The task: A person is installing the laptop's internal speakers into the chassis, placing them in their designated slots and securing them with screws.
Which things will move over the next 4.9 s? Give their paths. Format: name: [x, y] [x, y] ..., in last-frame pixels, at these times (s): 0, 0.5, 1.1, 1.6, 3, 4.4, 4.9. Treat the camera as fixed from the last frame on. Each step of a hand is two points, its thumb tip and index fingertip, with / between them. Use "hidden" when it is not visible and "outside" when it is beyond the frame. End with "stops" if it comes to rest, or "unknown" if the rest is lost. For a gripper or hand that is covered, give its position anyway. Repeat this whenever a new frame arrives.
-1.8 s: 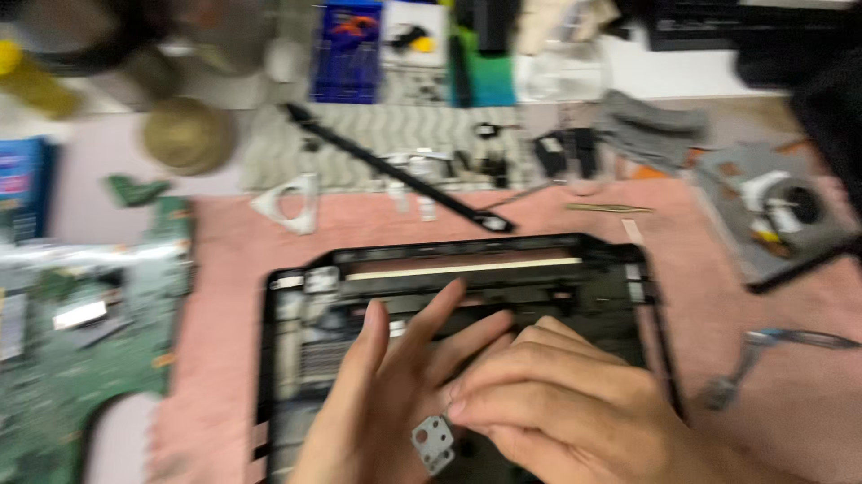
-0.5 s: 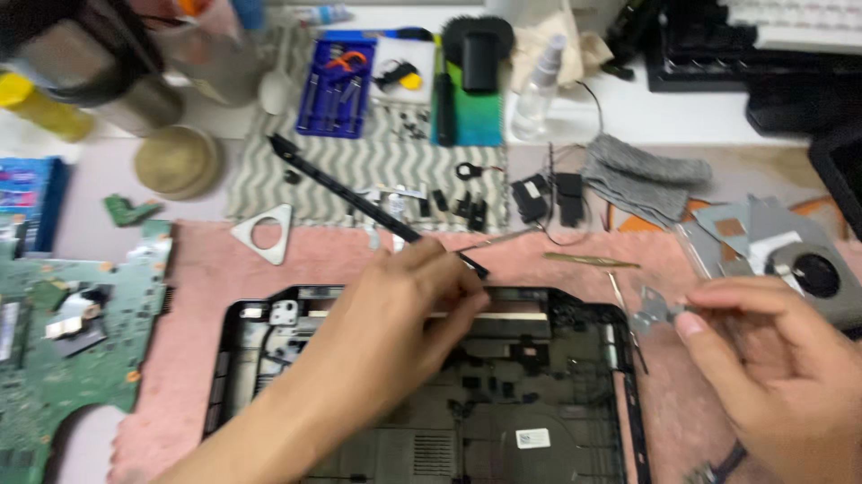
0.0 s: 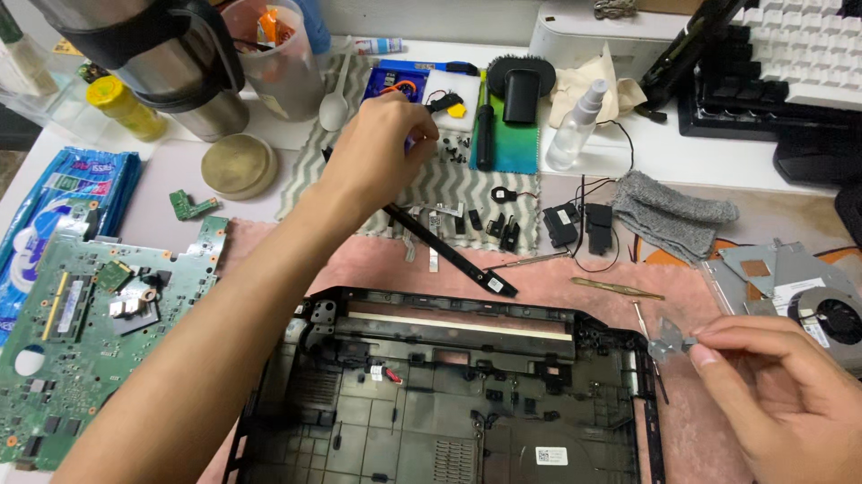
silver metal hinge bracket: [668, 342] [676, 349] [704, 349] [699, 350] [663, 340] [601, 346] [602, 343]
left hand: [423, 142]/[431, 139] [426, 159]/[430, 153] [595, 350]/[585, 337] [596, 352]/[592, 345] [588, 379]/[598, 346] [567, 388]/[590, 359] [557, 392]/[592, 349]
right hand: [697, 343]/[705, 340] [709, 352]/[719, 352] [733, 358]/[756, 351] [740, 363]/[759, 355] [699, 349]/[700, 346] [637, 344]/[631, 349] [630, 337]/[629, 338]

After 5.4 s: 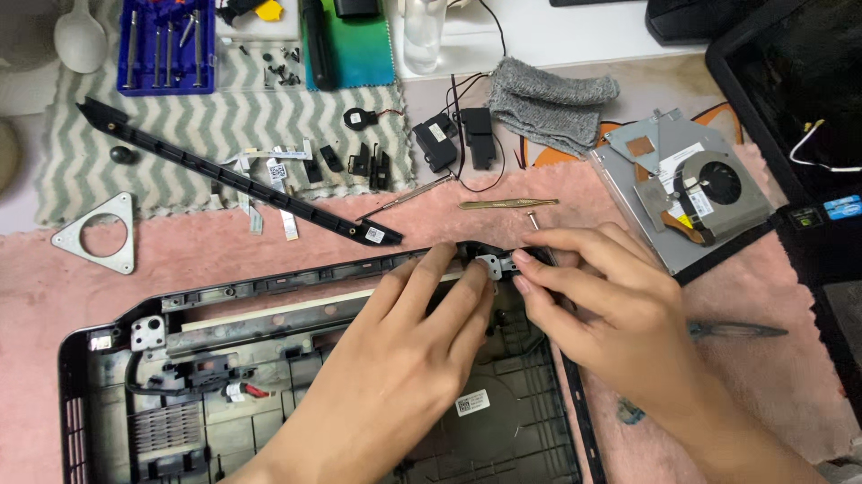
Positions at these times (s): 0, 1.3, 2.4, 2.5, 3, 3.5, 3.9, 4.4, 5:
long black laptop speaker: [478, 137] [478, 137] [478, 137] [478, 137] [488, 353] [417, 399] [145, 326] [235, 331] [278, 365]
black laptop speaker with white label: [436, 141] [436, 141] outside outside hidden hidden [610, 380] [475, 398] hidden
left hand: [464, 333]/[487, 279] [287, 394]/[240, 411] outside outside outside outside outside outside/[35, 478] outside
right hand: [523, 271]/[515, 260] [581, 246]/[570, 244] outside outside unknown

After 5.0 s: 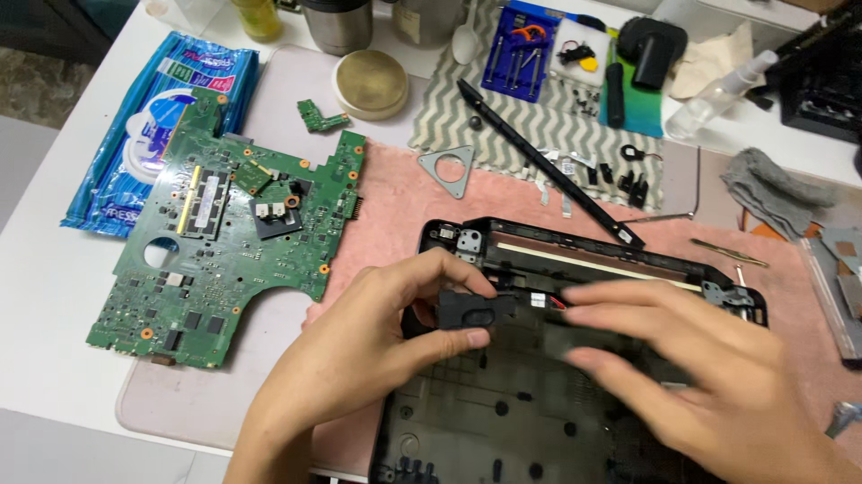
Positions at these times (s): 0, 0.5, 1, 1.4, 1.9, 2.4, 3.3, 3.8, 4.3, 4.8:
long black laptop speaker: [471, 311] [480, 294] [480, 297] [475, 306] [472, 302] [470, 297] [465, 290] [464, 289] [466, 282] [468, 278]
left hand: [486, 342]/[489, 301] [408, 302]/[400, 252] [429, 297]/[418, 208] [425, 283]/[420, 199] [426, 277]/[424, 199] [426, 273]/[424, 198] [424, 263]/[423, 197] [423, 261]/[427, 196] [417, 256]/[423, 197] [414, 264]/[422, 205]
right hand: [574, 360]/[571, 325] [487, 301]/[483, 279] [479, 278]/[473, 264] [479, 283]/[469, 267] [489, 291]/[465, 262] [492, 289]/[469, 263] [487, 288]/[467, 259] [488, 295]/[473, 271] [491, 289]/[470, 276] [489, 288]/[474, 278]

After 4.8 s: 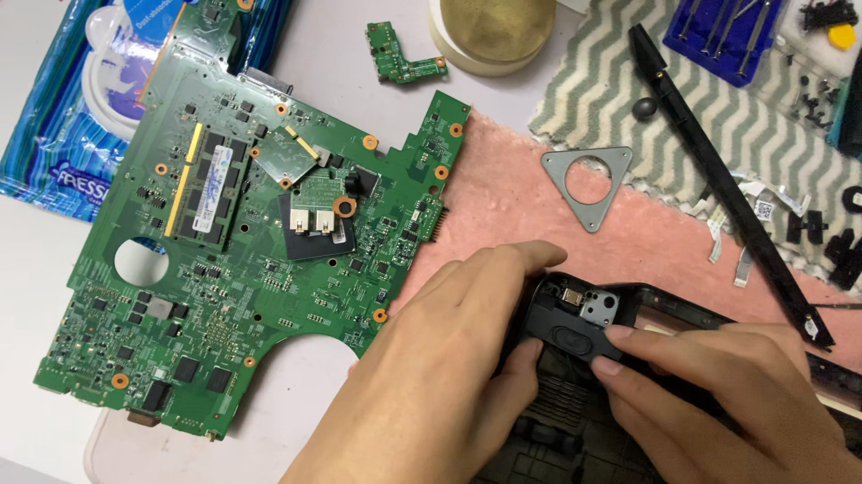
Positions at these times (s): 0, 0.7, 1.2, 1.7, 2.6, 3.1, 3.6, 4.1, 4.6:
left hand: [525, 354]/[556, 260] [520, 357]/[538, 318] [529, 349]/[535, 338] [535, 344]/[538, 345] [489, 325]/[480, 242] [420, 262]/[458, 221] [479, 311]/[479, 225] [513, 315]/[514, 230] [540, 342]/[554, 241]
right hand: [613, 384]/[596, 367] [617, 383]/[606, 356] [608, 362]/[594, 350] [602, 357]/[589, 342] outside outside outside outside outside

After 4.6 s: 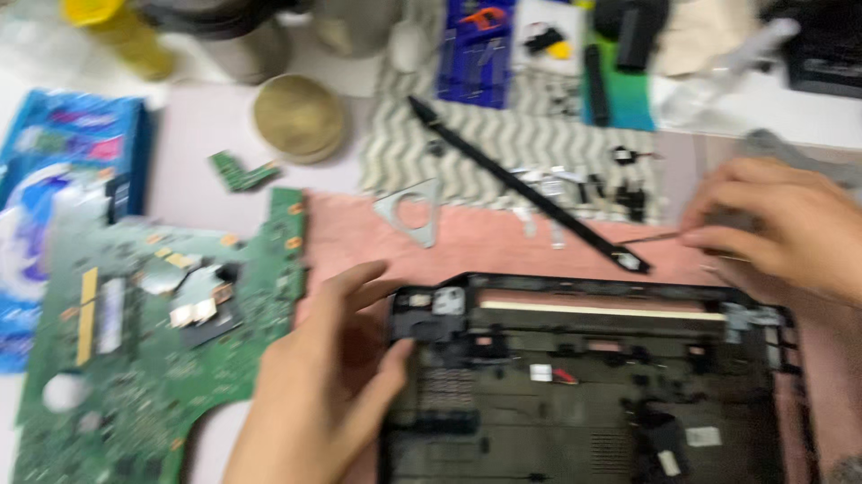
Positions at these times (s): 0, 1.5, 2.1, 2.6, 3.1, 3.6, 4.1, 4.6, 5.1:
thin silver precision screwdriver: [667, 237] [455, 279] [447, 286] [456, 296] [447, 288] [464, 332] [532, 275] [467, 328] [498, 319]
left hand: [405, 353]/[387, 273] [389, 355]/[366, 269] [387, 355]/[365, 268] [387, 356]/[368, 268] [389, 353]/[364, 267] [386, 353]/[366, 264] [391, 356]/[383, 288] [389, 352]/[406, 314] [390, 350]/[405, 318]
right hand: [688, 241]/[687, 232] [423, 291]/[415, 287] [425, 294]/[425, 292] [422, 310]/[421, 306] [415, 297]/[413, 301] [426, 337]/[427, 351] [513, 278]/[526, 257] [460, 340]/[446, 324] [460, 324]/[460, 329]

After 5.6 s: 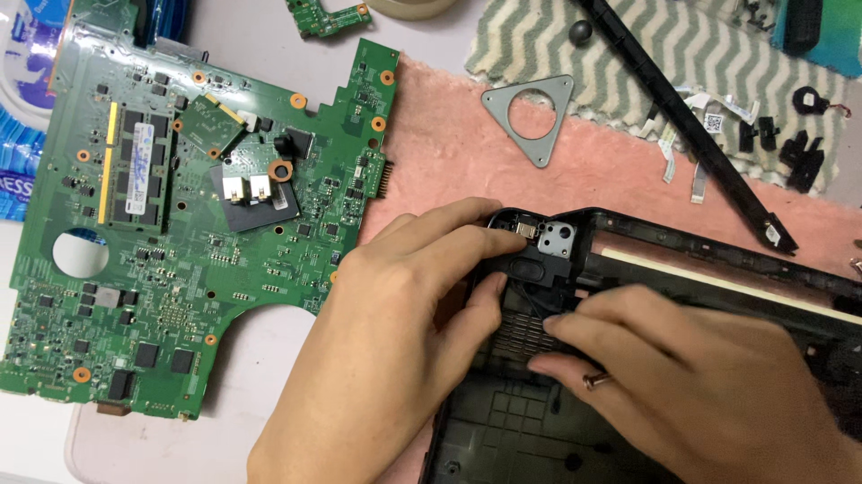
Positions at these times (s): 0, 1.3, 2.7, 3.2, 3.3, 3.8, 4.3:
thin silver precision screwdriver: [595, 379] [588, 351] [602, 236] [696, 329] [682, 339] [661, 276] [637, 268]
left hand: [497, 287]/[524, 247] [492, 285]/[519, 245] [503, 282]/[508, 261] [491, 293]/[506, 245] [489, 292]/[503, 247] [501, 266]/[495, 188] [500, 264]/[504, 178]
right hand: [544, 363]/[561, 325] [601, 332]/[555, 291] [544, 257]/[571, 253] [644, 300]/[637, 293] [634, 313]/[630, 308] [578, 257]/[581, 251] [564, 270]/[562, 284]

